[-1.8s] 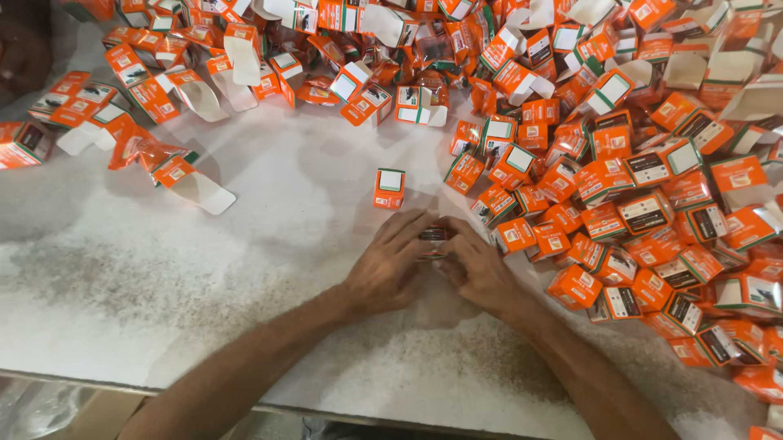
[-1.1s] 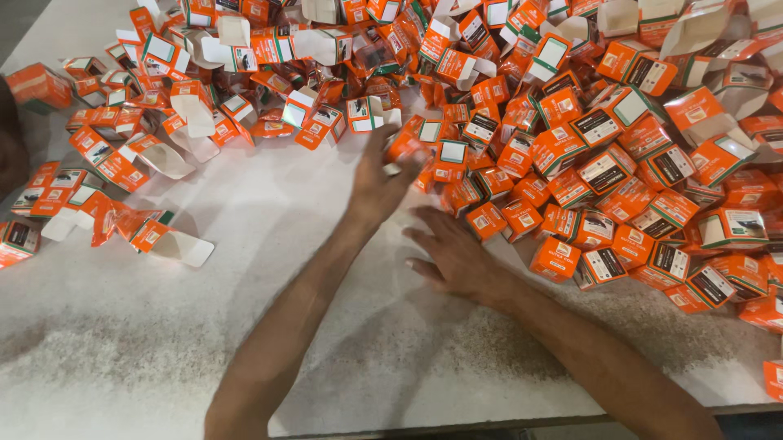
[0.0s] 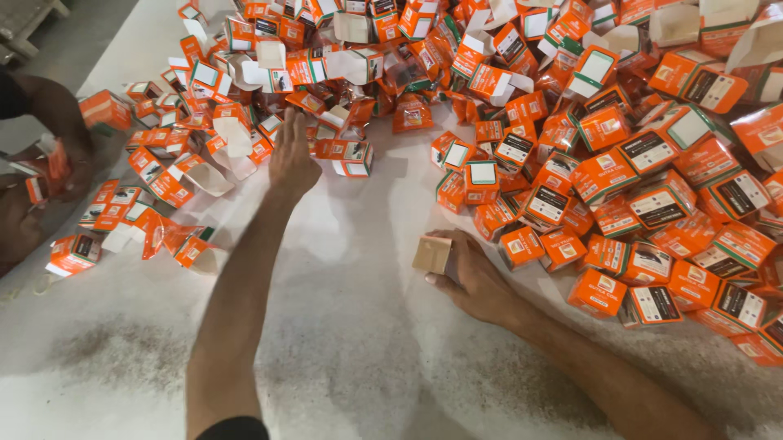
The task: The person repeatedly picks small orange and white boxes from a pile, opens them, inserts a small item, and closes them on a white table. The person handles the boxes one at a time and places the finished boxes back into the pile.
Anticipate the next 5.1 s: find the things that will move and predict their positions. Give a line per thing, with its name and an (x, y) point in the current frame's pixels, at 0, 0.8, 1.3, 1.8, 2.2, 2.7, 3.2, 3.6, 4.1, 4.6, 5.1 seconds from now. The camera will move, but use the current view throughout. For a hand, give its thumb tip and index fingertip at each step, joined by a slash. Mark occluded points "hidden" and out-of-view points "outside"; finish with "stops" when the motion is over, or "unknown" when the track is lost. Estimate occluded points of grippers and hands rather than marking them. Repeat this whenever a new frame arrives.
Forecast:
small orange carton: (434, 255) (431, 266) (421, 261) (415, 257) (421, 246) (427, 249) (436, 254) (436, 258) (557, 135) (541, 130) (541, 130)
small orange carton: (343, 154) (343, 154) (343, 154) (343, 154) (343, 154) (343, 154) (343, 154) (343, 154) (361, 172) (434, 230) (431, 231)
orange and green plastic packet: hidden (379, 264) (421, 268) (418, 259) (422, 249) hidden hidden hidden hidden hidden hidden
left hand: (310, 141)/(303, 93) (386, 275)/(386, 270) (411, 285)/(427, 254) (416, 255)/(415, 245) (422, 238)/(418, 242) (417, 242)/(421, 239) (421, 276)/(426, 252) (425, 281)/(427, 266) (372, 215)/(368, 177) (413, 118)/(414, 107) (415, 135)/(417, 108)
right hand: (431, 276)/(438, 235) (432, 297)/(432, 255) (425, 296)/(430, 253) (421, 284)/(424, 241) (431, 272)/(436, 228) (427, 275)/(423, 249) (430, 274)/(449, 243) (429, 278)/(441, 239) (464, 232)/(514, 188) (428, 253)/(439, 209) (426, 253)/(432, 214)

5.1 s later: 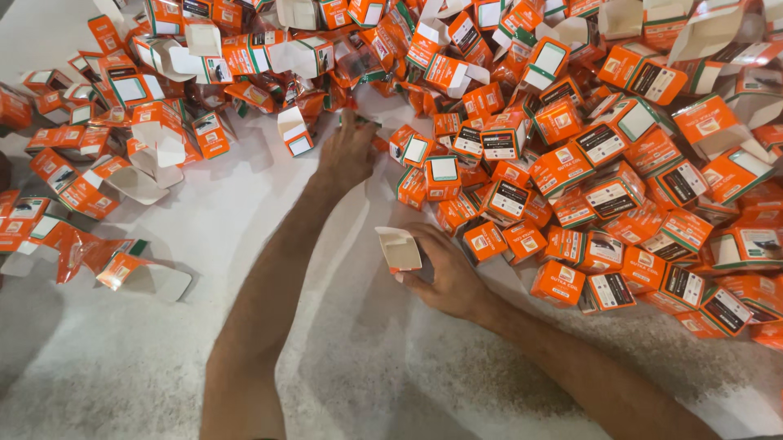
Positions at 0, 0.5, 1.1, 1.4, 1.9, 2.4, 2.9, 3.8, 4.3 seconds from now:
small orange carton: (401, 252) (405, 278) (396, 273) (392, 277) (396, 275) (403, 282) (411, 285) (403, 290) (512, 186)
orange and green plastic packet: (367, 134) (383, 279) (397, 270) (395, 274) hidden hidden hidden hidden hidden
left hand: (379, 149)/(380, 121) (378, 284)/(375, 276) (393, 266)/(382, 248) (389, 266)/(392, 259) (390, 265)/(394, 258) (395, 298)/(399, 273) (395, 312)/(401, 307) (387, 309)/(391, 290) (308, 157)/(286, 129)
right hand: (398, 277)/(402, 235) (393, 305)/(407, 258) (400, 305)/(406, 258) (398, 307)/(409, 261) (403, 300)/(399, 269) (403, 301)/(418, 266) (409, 300)/(417, 259) (404, 316)/(404, 261) (400, 317)/(387, 269)

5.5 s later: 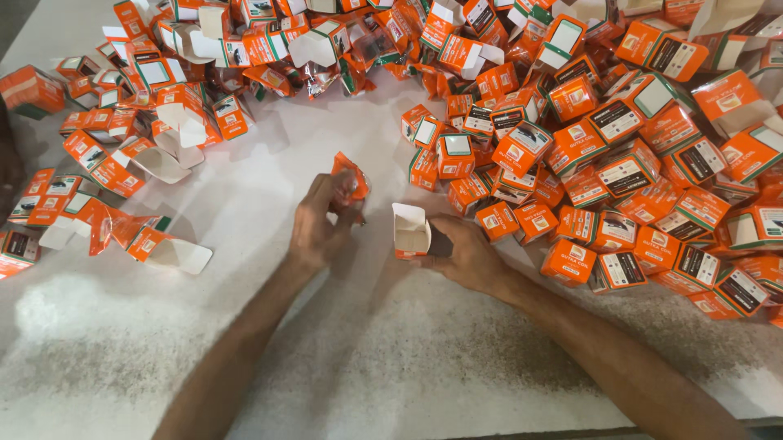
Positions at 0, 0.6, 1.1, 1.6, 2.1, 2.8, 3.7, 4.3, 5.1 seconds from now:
small orange carton: (412, 235) (411, 232) (410, 232) (411, 233) (406, 240) (408, 242) (556, 115) (568, 94) (568, 94)
orange and green plastic packet: (349, 182) (406, 233) (407, 241) (410, 236) hidden hidden hidden hidden hidden
left hand: (356, 206)/(349, 176) (412, 253)/(412, 233) (408, 245)/(391, 205) (408, 239)/(397, 230) (395, 233)/(403, 231) (406, 257)/(406, 238) (381, 251)/(376, 224) (398, 265)/(398, 242) (407, 28)/outside
right hand: (412, 265)/(418, 227) (412, 266)/(412, 229) (408, 272)/(412, 229) (410, 270)/(427, 211) (424, 268)/(412, 234) (416, 262)/(426, 237) (509, 177)/(584, 135) (410, 284)/(405, 234) (410, 248)/(409, 214)

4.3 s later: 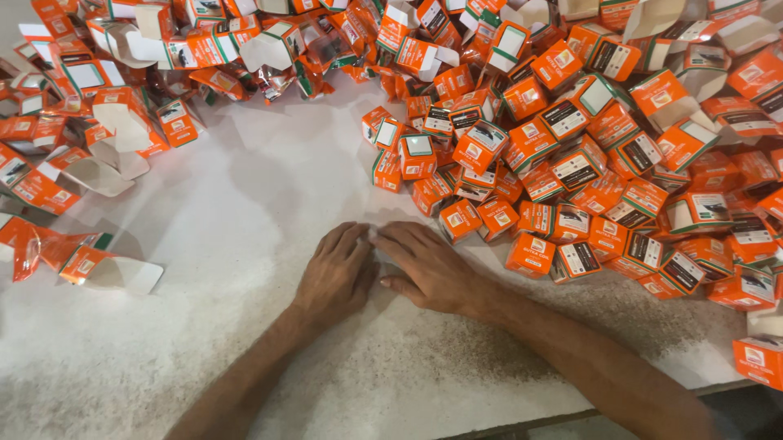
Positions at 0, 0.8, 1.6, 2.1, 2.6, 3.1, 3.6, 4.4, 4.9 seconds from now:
left hand: (371, 266)/(370, 243) (368, 31)/outside (340, 121)/(321, 118) (401, 50)/outside (368, 102)/(356, 74) (164, 20)/outside (216, 32)/outside (193, 69)/(167, 62) unknown
right hand: (385, 284)/(377, 234) (383, 249)/(380, 214) (387, 254)/(383, 223) (387, 245)/(383, 215) (391, 254)/(387, 223) (394, 246)/(389, 219) (387, 242)/(384, 214) (386, 236)/(382, 210) (398, 242)/(392, 216)

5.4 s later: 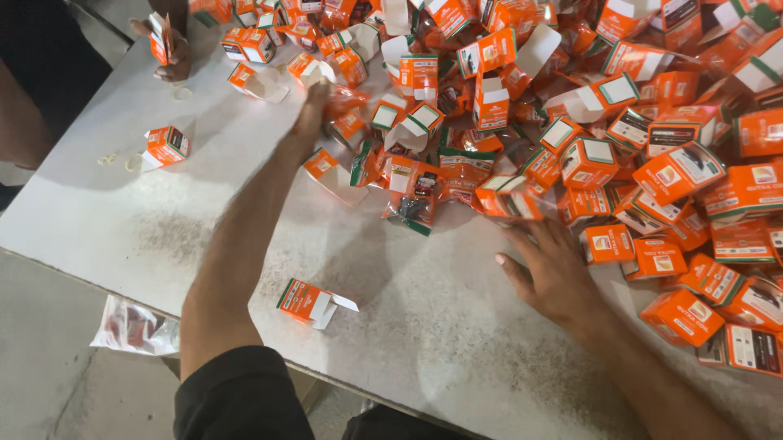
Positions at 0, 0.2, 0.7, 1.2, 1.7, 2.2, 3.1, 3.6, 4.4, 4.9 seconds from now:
small orange carton: (508, 199) (513, 203) (502, 214) (536, 268) (521, 267) (505, 270) (470, 267) (458, 260) (445, 270) (446, 265)
small orange carton: (306, 302) (306, 302) (353, 293) (420, 179) (406, 199) stops
orange and green plastic packet: (412, 196) (412, 196) (412, 196) (410, 222) (409, 218) (484, 273) (457, 270) (442, 261) hidden hidden
left hand: (325, 71)/(332, 71) (356, 88)/(349, 65) (375, 291)/(365, 265) (424, 232)/(425, 173) (403, 244)/(410, 215) (465, 288)/(453, 282) (465, 265)/(468, 246) (448, 251)/(453, 231) (438, 254)/(453, 235) (445, 257)/(453, 245)
right hand: (502, 260)/(507, 230) (501, 262)/(525, 228) (503, 254)/(526, 222) (517, 274)/(542, 256) (501, 281)/(545, 231) (488, 291)/(492, 250) (458, 303)/(480, 256) (464, 297)/(478, 254) (463, 299)/(474, 268) (465, 296)/(474, 262)

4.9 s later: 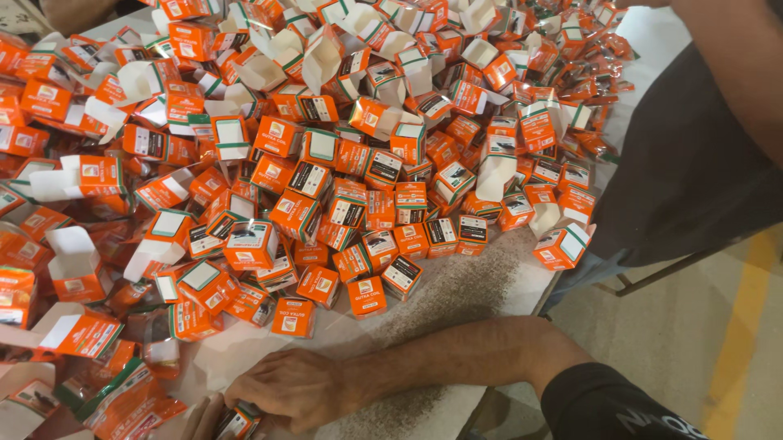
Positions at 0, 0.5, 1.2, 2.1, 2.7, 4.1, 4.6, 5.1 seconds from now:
small orange carton: (236, 423) (237, 423) (241, 422) (242, 419) (243, 418) (242, 416) (244, 412) (274, 307)
left hand: (238, 412)/(230, 397) (242, 429)/(229, 421) (261, 424)/(220, 397) (261, 428)/(220, 399) (261, 430)/(220, 397) (262, 430)/(221, 396) (265, 428)/(222, 394) (232, 426)/(197, 398)
right hand: (266, 428)/(236, 403) (262, 433)/(222, 406) (270, 436)/(214, 402) (263, 439)/(216, 397) (264, 438)/(215, 397) (261, 438)/(217, 396) (266, 431)/(219, 392) (268, 296)/(252, 275)

